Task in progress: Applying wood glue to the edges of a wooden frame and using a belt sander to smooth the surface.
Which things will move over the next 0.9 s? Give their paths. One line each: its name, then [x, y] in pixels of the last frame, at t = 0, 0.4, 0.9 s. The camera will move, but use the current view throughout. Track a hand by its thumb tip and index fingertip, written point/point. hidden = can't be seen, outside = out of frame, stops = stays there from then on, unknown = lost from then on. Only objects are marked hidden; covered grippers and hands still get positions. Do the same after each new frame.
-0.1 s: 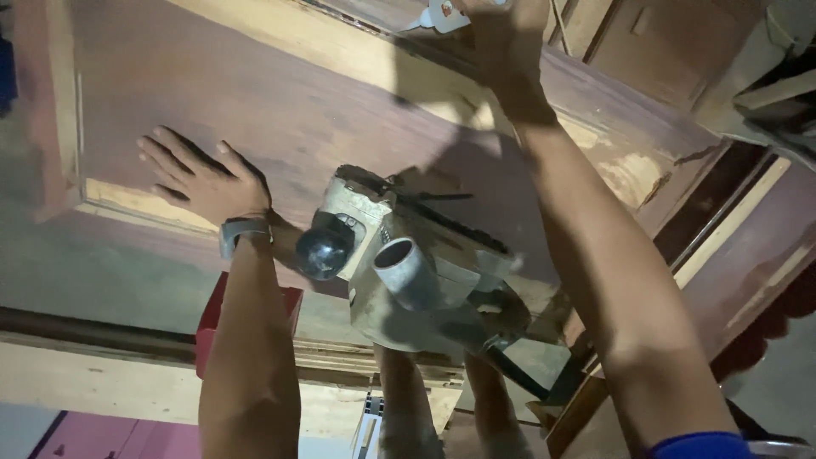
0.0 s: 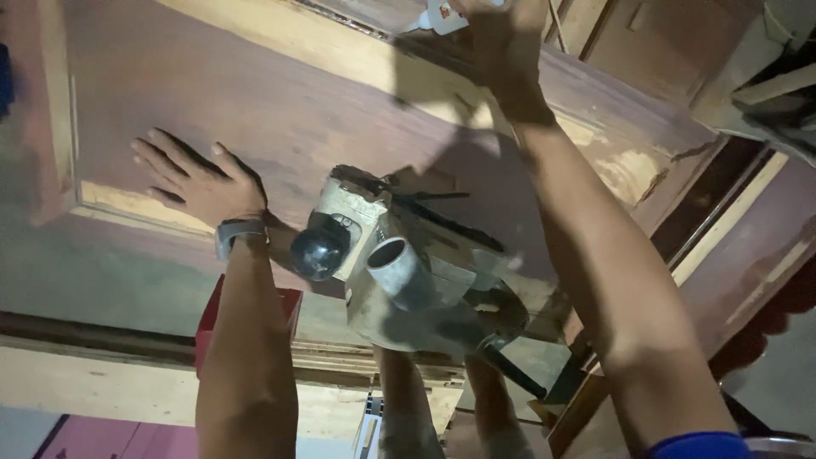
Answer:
small white glue bottle: [446, 15] [467, 26] [511, 25]
right hand: [468, 6]/[484, 9] [496, 22]/[513, 20] [534, 6]/[540, 4]

